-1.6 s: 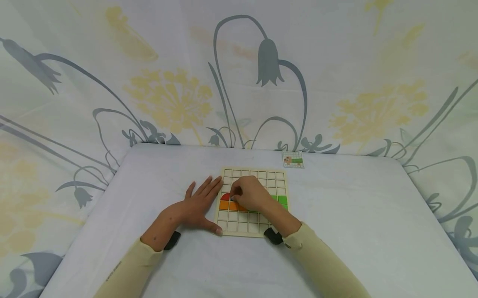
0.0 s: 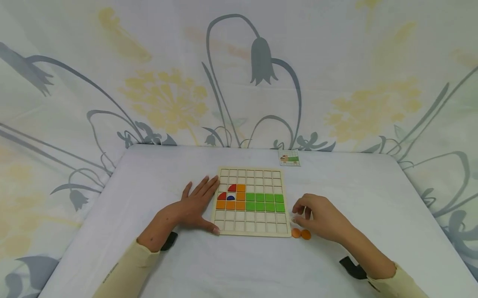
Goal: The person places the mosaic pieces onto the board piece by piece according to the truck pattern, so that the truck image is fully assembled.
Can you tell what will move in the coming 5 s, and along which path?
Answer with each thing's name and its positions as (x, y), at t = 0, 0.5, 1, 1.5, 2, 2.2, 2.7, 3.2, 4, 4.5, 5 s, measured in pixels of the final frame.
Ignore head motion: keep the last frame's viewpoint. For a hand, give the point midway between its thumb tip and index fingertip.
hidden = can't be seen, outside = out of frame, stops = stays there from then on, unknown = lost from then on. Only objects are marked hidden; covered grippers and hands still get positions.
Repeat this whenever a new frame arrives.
orange round mosaic piece: (296, 233) (295, 233) (294, 230) (269, 220) (237, 215) (231, 212) (230, 215) stops
orange round mosaic piece: (305, 234) (305, 234) (305, 234) (305, 234) (305, 234) (305, 234) (305, 234) (305, 234) (307, 233) (307, 232) (295, 219)
right hand: (294, 217) (296, 232) (295, 229) (270, 221) (239, 213) (233, 210) (233, 212) (235, 214) (300, 229) (305, 232) (296, 219)

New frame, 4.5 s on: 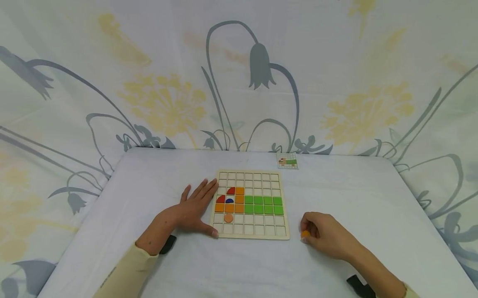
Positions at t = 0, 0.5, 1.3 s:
orange round mosaic piece: (305, 234) (294, 221) (270, 217)
right hand: (304, 234) (294, 221) (274, 215)

